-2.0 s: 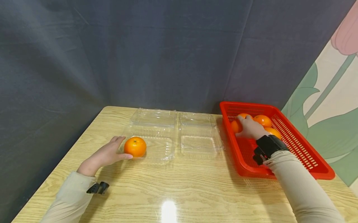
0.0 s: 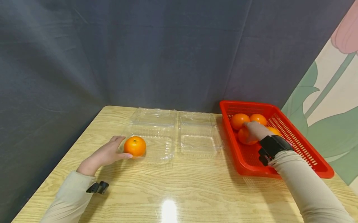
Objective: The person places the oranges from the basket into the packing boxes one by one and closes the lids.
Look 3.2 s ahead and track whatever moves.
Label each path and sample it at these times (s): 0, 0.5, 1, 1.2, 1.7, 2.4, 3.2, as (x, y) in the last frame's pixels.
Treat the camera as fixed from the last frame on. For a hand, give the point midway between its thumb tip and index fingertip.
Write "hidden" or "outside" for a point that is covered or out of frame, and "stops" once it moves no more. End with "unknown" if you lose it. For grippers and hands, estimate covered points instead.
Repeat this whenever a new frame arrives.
orange: (247, 135) (248, 128) (249, 124) (250, 121) (250, 119) (248, 116) hidden
right hand: (247, 129) (250, 128) (251, 124) (252, 122) (252, 119) (250, 116) unknown

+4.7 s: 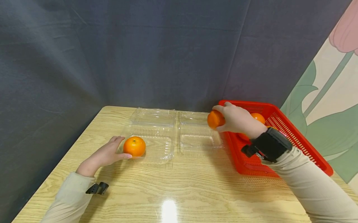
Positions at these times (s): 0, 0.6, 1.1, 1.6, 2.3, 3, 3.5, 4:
orange: (216, 120) (208, 124) (202, 127) (196, 130) (189, 133) (181, 136) (176, 139) (171, 141)
right hand: (220, 119) (211, 124) (204, 127) (198, 130) (191, 134) (184, 138) (178, 142) (173, 143)

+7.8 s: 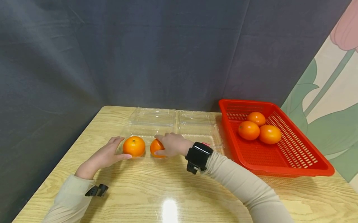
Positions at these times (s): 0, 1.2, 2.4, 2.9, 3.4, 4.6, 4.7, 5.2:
right hand: (158, 146) (161, 146) (182, 136) (195, 129) (209, 122) (242, 118) (243, 119) (242, 123)

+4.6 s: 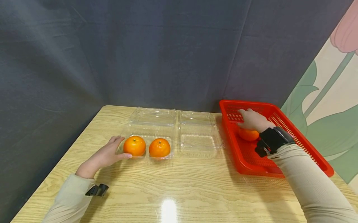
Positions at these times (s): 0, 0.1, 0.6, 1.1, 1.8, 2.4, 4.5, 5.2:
orange: (248, 132) (248, 132) (248, 132) (248, 131) (248, 131) (248, 131) (246, 123) (246, 121)
right hand: (242, 119) (243, 120) (242, 124) (244, 128) (247, 131) (247, 129) (247, 124) (247, 121)

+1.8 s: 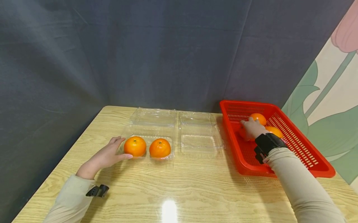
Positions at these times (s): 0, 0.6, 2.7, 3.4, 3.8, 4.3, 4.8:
orange: (248, 131) (249, 131) (247, 123) (246, 121) (246, 120) (246, 118) (244, 116)
right hand: (247, 131) (248, 130) (248, 124) (247, 121) (247, 120) (247, 119) (245, 116)

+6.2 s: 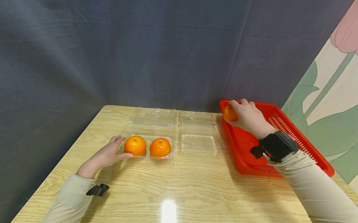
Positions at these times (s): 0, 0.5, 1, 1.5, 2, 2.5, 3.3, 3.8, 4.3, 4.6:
orange: (232, 113) (228, 114) (223, 114) (217, 115) (209, 116) (201, 117) (190, 120) (185, 122) (181, 124) (178, 124)
right hand: (234, 114) (230, 115) (226, 115) (220, 116) (212, 117) (204, 118) (193, 121) (187, 123) (183, 124) (181, 125)

